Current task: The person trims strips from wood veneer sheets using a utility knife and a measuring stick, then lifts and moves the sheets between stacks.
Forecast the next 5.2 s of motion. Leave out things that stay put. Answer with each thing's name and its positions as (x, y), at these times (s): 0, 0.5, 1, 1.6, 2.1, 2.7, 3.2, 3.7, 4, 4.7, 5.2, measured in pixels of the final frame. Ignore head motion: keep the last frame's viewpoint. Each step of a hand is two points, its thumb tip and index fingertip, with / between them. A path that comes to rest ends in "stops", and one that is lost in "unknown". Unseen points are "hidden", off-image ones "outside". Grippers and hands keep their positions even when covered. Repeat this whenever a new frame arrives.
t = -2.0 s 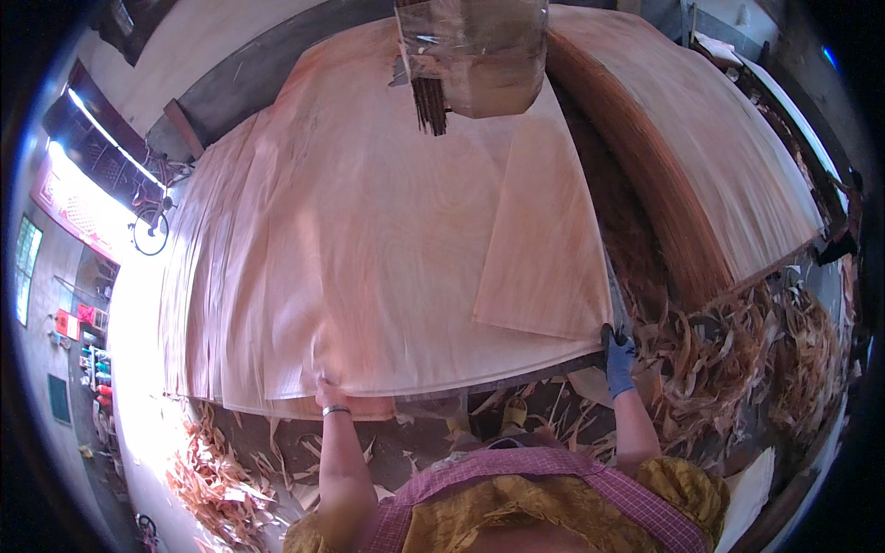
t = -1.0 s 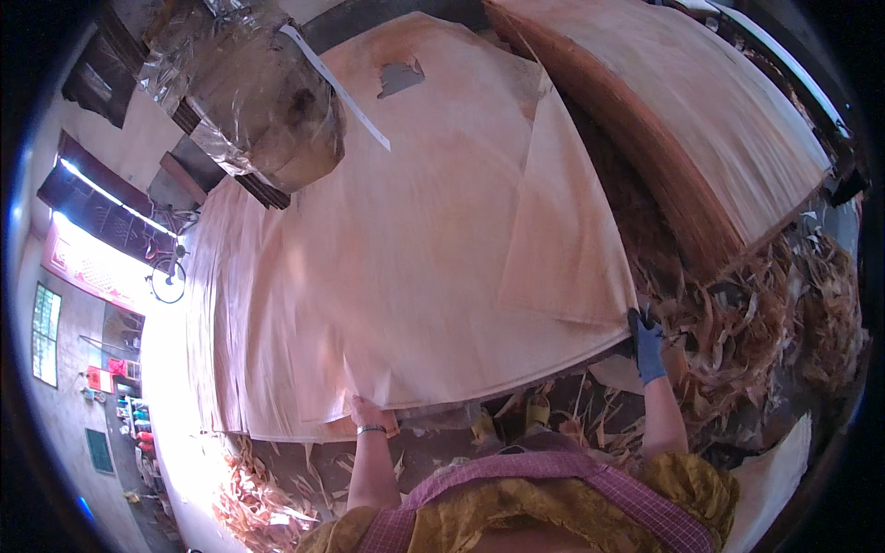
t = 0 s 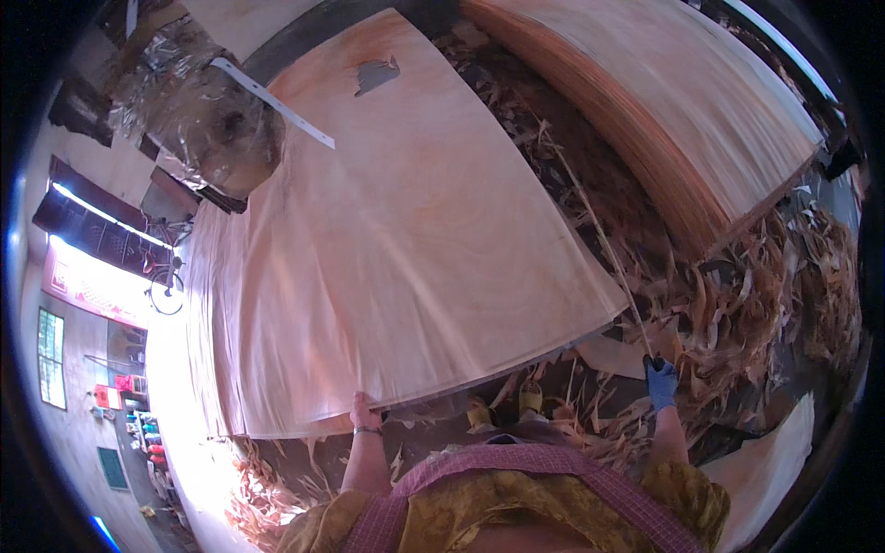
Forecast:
large veneer sheet with a hole: (415, 242) (415, 236) (408, 250) (407, 49) stops
thin bamboo measuring stick: (590, 221) (507, 178) (528, 139) (356, 213) stops
utility knife: (657, 362) (587, 330) (574, 328) (416, 352) (597, 478) (670, 523) outside outside (796, 408) (622, 12) (442, 5)
small rectangular veneer sheet: (761, 467) (761, 467) (761, 467) (761, 467) (761, 467) (748, 518) hidden (816, 453) (783, 231) (523, 31) (415, 29)
left hand: (355, 390)/(360, 392) (362, 385)/(369, 387) (363, 385)/(371, 386) (369, 391)/(383, 395) (460, 407)/(465, 413) (611, 424)/(605, 422) (739, 456)/(721, 464) (794, 357)/(792, 361) (706, 153)/(704, 152) (434, 40)/(427, 44) (355, 57)/(349, 63)
right hand: (647, 358)/(653, 365) (574, 328)/(572, 337) (558, 318)/(558, 331) (416, 358)/(423, 356) (587, 477)/(598, 474) (670, 518)/(673, 529) outside outside (782, 417)/(787, 411) (624, 19)/(621, 16) (448, 4)/(442, 3)

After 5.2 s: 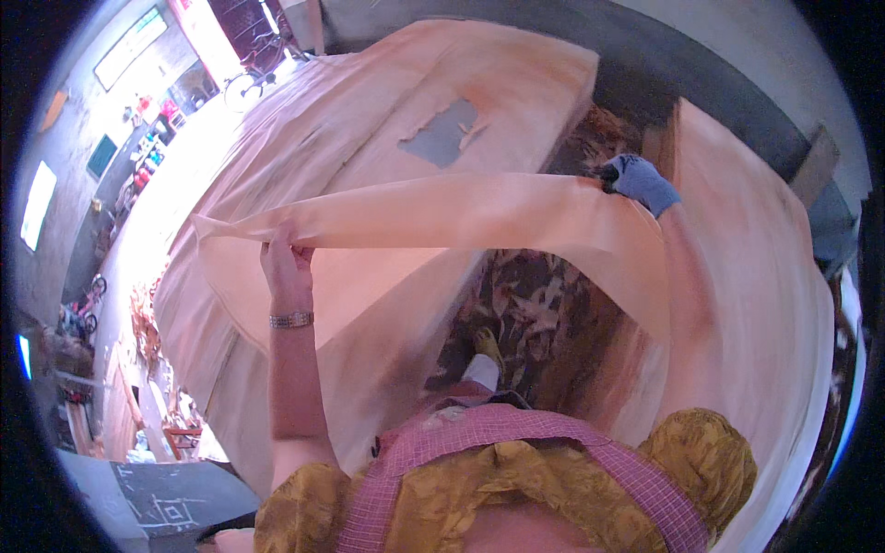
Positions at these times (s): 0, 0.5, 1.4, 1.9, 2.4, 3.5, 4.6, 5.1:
utility knife: (604, 173) (503, 44) (488, 135) (513, 145) (516, 154) (492, 141) (448, 256) (482, 216)
small rectangular veneer sheet: (449, 221) (395, 135) (397, 228) (398, 240) (394, 251) (390, 274) (406, 296) (406, 296)
left hand: (290, 221)/(286, 216) (292, 150)/(288, 146) (316, 381)/(325, 380) (347, 335)/(353, 337) (348, 334)/(355, 338) (386, 284)/(355, 291) (378, 260)/(361, 254) (408, 229)/(388, 224)
right hand: (611, 183)/(609, 169) (508, 45)/(506, 44) (489, 141)/(480, 130) (518, 153)/(508, 143) (521, 158)/(511, 146) (490, 152)/(483, 139) (461, 251)/(453, 247) (494, 204)/(491, 205)

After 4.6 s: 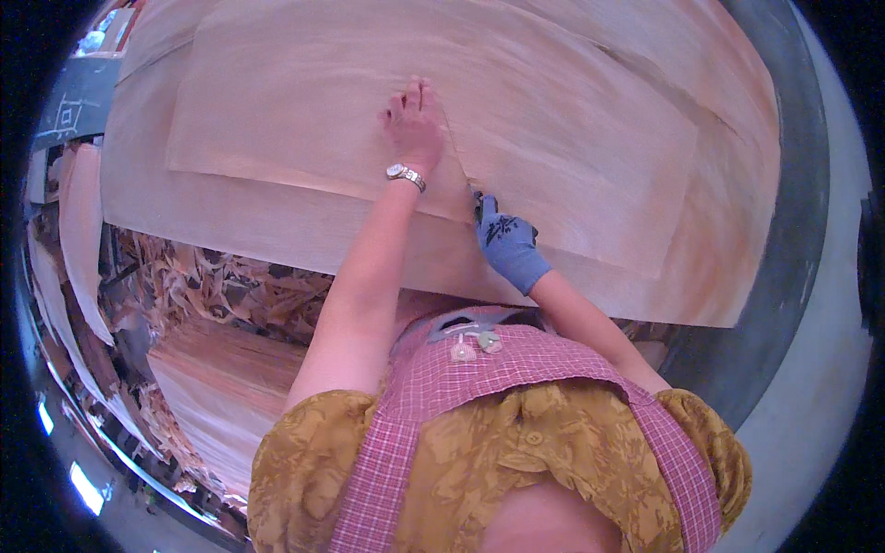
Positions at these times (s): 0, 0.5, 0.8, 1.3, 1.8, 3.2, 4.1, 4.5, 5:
utility knife: (476, 200) (545, 226) (641, 243) (518, 89) (471, 70) (634, 272) (618, 179) stops
small rectangular veneer sheet: (429, 118) (429, 118) (429, 118) (429, 118) (429, 118) (429, 118) (379, 100) (397, 145) (402, 144)
left hand: (431, 110)/(429, 82) (495, 131)/(490, 102) (508, 141)/(505, 111) (527, 149)/(517, 122) (495, 104)/(465, 52) (649, 195)/(660, 172) (459, 3)/outside (413, 131)/(410, 112) (355, 94)/(360, 70)
right hand: (487, 219)/(492, 203) (565, 240)/(563, 233) (649, 252)/(643, 245) (533, 95)/(529, 88) (487, 75)/(485, 72) (636, 288)/(642, 276) (621, 183)/(626, 173) stops

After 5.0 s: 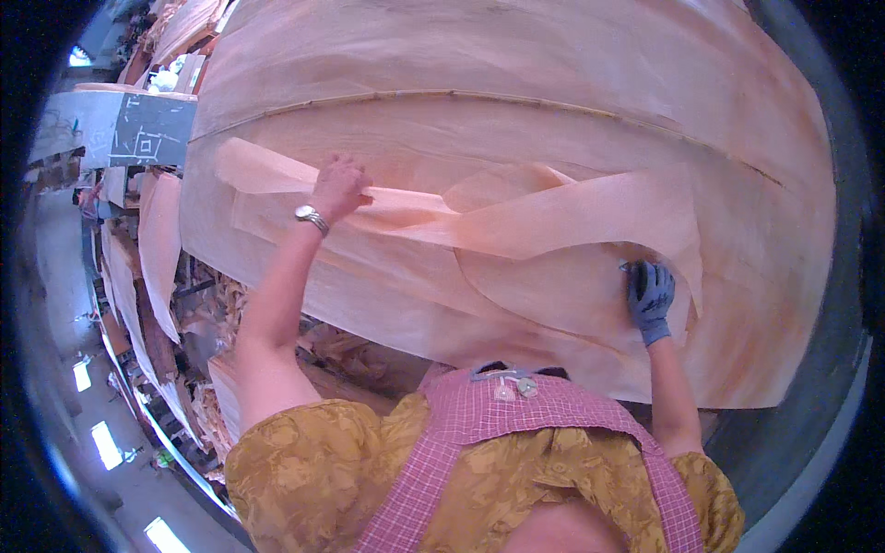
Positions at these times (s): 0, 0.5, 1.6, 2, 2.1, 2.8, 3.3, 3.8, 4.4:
utility knife: (633, 271) (632, 270) (661, 236) (513, 254) (455, 247) (79, 167) (81, 191) (110, 230) (113, 266)
small rectangular veneer sheet: (442, 221) (369, 50) (396, 8) stops
oval veneer patch: (567, 288) (567, 288) (600, 219) (579, 234) stops
white paper tape strip: hidden hidden hidden hidden hidden (78, 167) (112, 187) (158, 207) (134, 290)
left hand: (367, 202)/(370, 179) outside (410, 334)/(404, 312) (227, 282)/(230, 283) (181, 251)/(186, 251) (86, 177)/(93, 173) (153, 204)/(161, 204) (189, 218)/(198, 221) (85, 233)/(95, 219)
right hand: (635, 277)/(642, 263) (633, 276)/(639, 263) (649, 243)/(656, 230) (513, 246)/(515, 257) (442, 242)/(448, 247) (83, 173)/(81, 168) (79, 192)/(82, 184) (111, 229)/(113, 224) (112, 265)/(112, 260)

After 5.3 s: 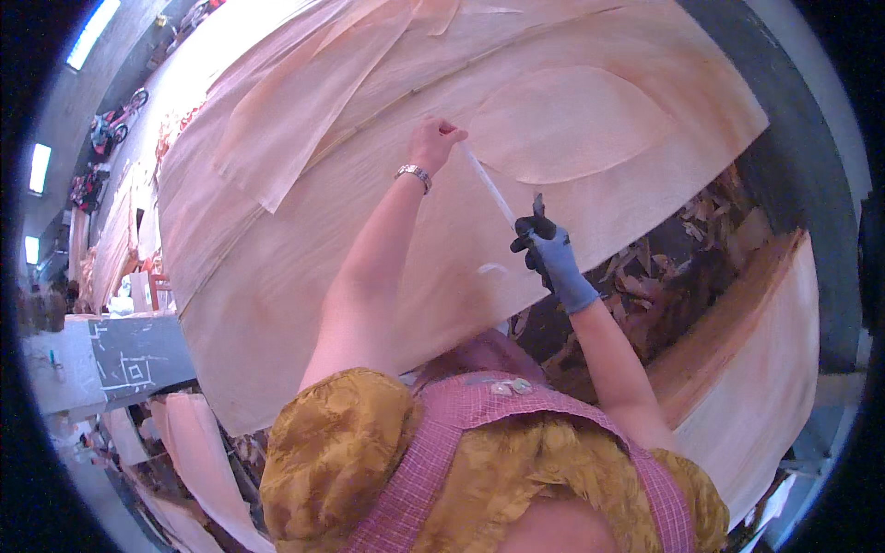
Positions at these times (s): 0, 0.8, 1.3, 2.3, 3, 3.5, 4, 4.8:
utility knife: (539, 214) (619, 156) (658, 192) (684, 144) (690, 147) (720, 113) (603, 70) (666, 82)
white paper tape strip: (492, 191) (590, 147) (637, 183) (680, 150) (690, 161) (726, 149) (642, 96) (658, 100)
left hand: (463, 135)/(453, 137) (459, 169)/(458, 155) (627, 202)/(629, 173) (674, 163)/(674, 139) (686, 173)/(677, 142) (686, 162)/(679, 133) (627, 104)/(607, 76) (606, 81)/(597, 53)
right hand: (521, 225)/(515, 224) (612, 169)/(609, 178) (660, 196)/(657, 192) (687, 150)/(692, 154) (689, 155)/(686, 159) (711, 119)/(708, 117) (609, 79)/(606, 74) (672, 98)/(656, 100)

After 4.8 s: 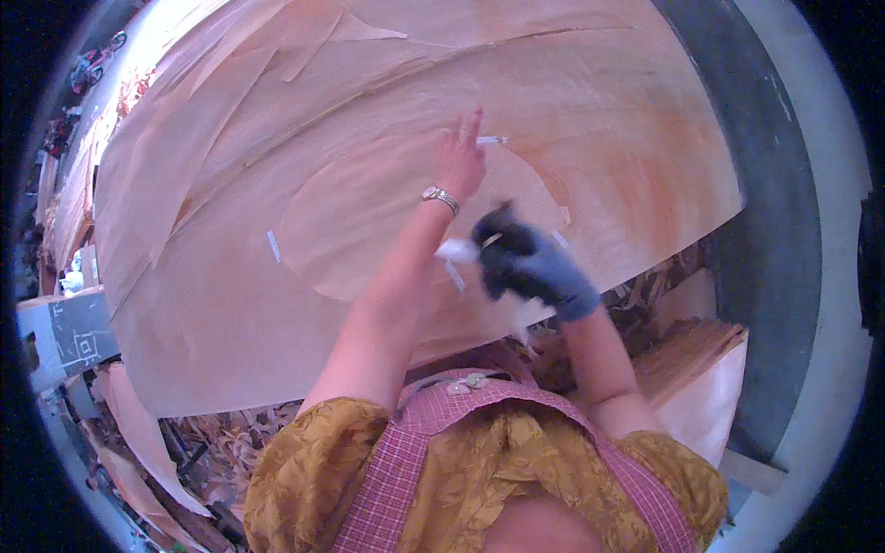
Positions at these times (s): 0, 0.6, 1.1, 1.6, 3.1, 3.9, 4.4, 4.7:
large veneer sheet with a hole: (387, 214) (354, 226) (355, 258) (383, 273) (537, 332) stops
utility knife: (501, 217) (601, 184) (636, 228) (628, 194) (450, 184) (465, 121) (523, 145) (536, 6)
small rectangular veneer sheet: (221, 97) (221, 97) (221, 97) (221, 97) (237, 228) (305, 276) (318, 257) (307, 183)
oval veneer patch: (408, 218) (408, 218) (446, 259) (480, 286) hidden hidden hidden hidden
white paper tape strip: (463, 252) (281, 394) (324, 438) (348, 426) (260, 472) (282, 438) (238, 345) (183, 336)
left hand: (483, 150)/(479, 111) (253, 277)/(227, 270) (279, 323)/(246, 317) (286, 323)/(253, 320) (263, 332)/(261, 325) (253, 315)/(231, 298) (227, 241)/(224, 222) (156, 169)/(148, 170)
right hand: (484, 258)/(473, 243) (598, 189)/(604, 177) (635, 235)/(641, 217) (628, 196)/(632, 180) (470, 179)/(455, 164) (479, 129)/(478, 113) (533, 146)/(527, 129) (549, 10)/outside

